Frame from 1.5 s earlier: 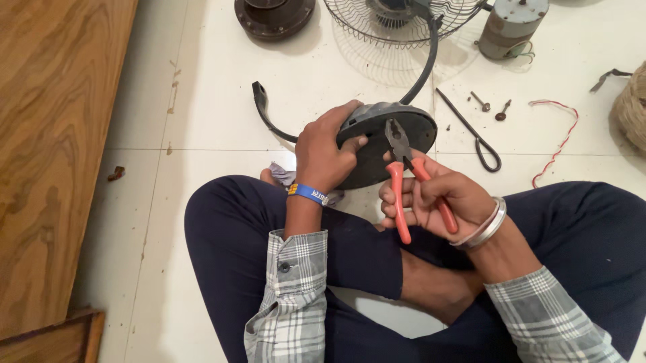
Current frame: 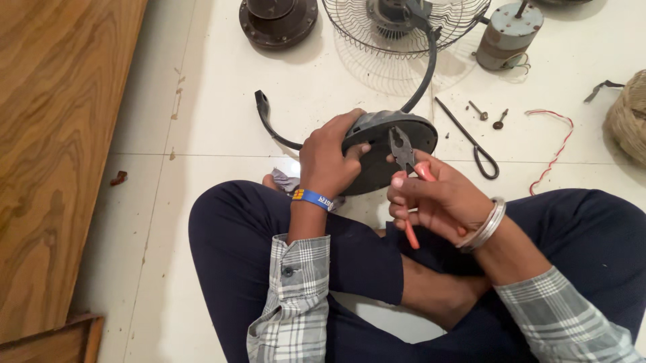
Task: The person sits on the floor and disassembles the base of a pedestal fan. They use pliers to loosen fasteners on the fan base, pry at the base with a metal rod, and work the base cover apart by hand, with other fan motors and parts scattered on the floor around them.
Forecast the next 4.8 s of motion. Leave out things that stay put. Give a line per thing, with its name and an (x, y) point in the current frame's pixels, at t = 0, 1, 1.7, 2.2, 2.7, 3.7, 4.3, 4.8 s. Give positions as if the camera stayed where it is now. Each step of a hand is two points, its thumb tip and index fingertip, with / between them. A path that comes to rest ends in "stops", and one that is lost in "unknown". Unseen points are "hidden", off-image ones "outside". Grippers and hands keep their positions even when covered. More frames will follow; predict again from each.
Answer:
round black fan base with curved bracket arms: (384, 151) (386, 151) (385, 151) (383, 151) (384, 150) (385, 152) (379, 138) (379, 140)
red-handled pliers: (411, 171) (427, 181) (415, 172) (410, 169) (412, 170) (417, 164) (428, 167) (431, 173)
left hand: (365, 148)/(361, 112) (370, 147)/(364, 110) (367, 146)/(363, 110) (366, 146)/(363, 110) (366, 146)/(363, 110) (369, 146)/(363, 110) (362, 135)/(345, 103) (363, 140)/(350, 106)
right hand: (397, 183)/(393, 167) (420, 192)/(417, 160) (418, 167)/(389, 152) (415, 166)/(386, 150) (424, 168)/(389, 149) (434, 196)/(425, 152) (427, 175)/(434, 160) (395, 105)/(383, 125)

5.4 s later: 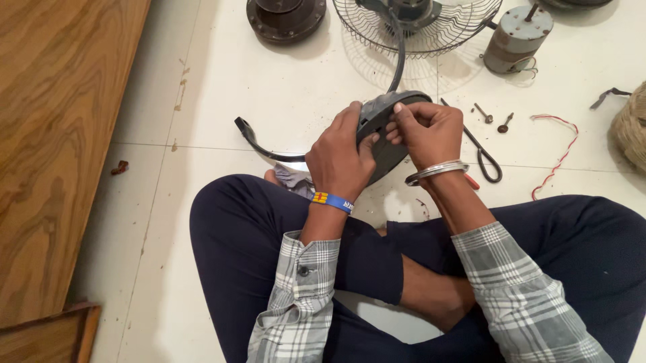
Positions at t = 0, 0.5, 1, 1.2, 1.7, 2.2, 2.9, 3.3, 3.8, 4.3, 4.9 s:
round black fan base with curved bracket arms: (385, 137) (384, 138) (384, 138) (386, 137) (386, 137) (385, 137) (386, 137) (374, 144) (336, 149) (342, 129) (354, 124)
left hand: (371, 137)/(356, 102) (372, 137)/(358, 103) (369, 138)/(357, 102) (370, 138)/(357, 102) (373, 137)/(358, 101) (371, 138)/(359, 102) (373, 138)/(360, 100) (352, 138)/(346, 101) (316, 136)/(291, 105) (365, 133)/(353, 122) (391, 125)/(386, 121)
right hand: (396, 105)/(392, 116) (394, 116)/(402, 111) (400, 106)/(389, 125) (401, 106)/(391, 119) (397, 111)/(402, 124) (403, 105)/(393, 118) (402, 121)/(412, 114) (410, 134)/(420, 105) (384, 169)/(389, 146) (376, 179)/(386, 165) (382, 154)/(397, 126)

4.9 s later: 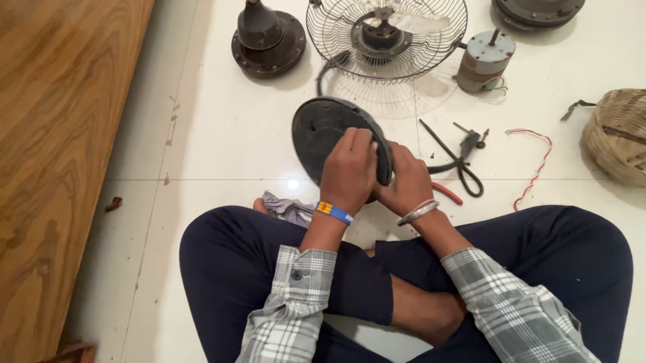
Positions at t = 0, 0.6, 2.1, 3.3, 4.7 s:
left hand: (375, 146)/(370, 142) (377, 141)/(369, 150) (378, 147)/(372, 141) (385, 143)/(375, 144) (381, 129)/(380, 145)
right hand: (370, 174)/(383, 146) (372, 178)/(385, 143) (285, 332)/(234, 323) (259, 337)/(217, 345) (382, 181)/(397, 140)

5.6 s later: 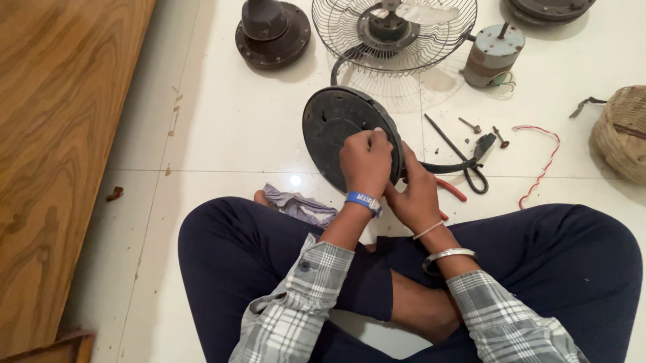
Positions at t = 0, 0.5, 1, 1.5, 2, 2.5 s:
left hand: (381, 127)/(383, 144) (389, 139)/(380, 144) (387, 137)/(378, 137) (337, 118)/(342, 130) (301, 98)/(301, 97) (397, 158)/(392, 154)
right hand: (381, 180)/(399, 137) (380, 181)/(398, 141) (380, 182)/(397, 140) (377, 176)/(398, 143) (373, 175)/(398, 141) (404, 165)/(405, 155)

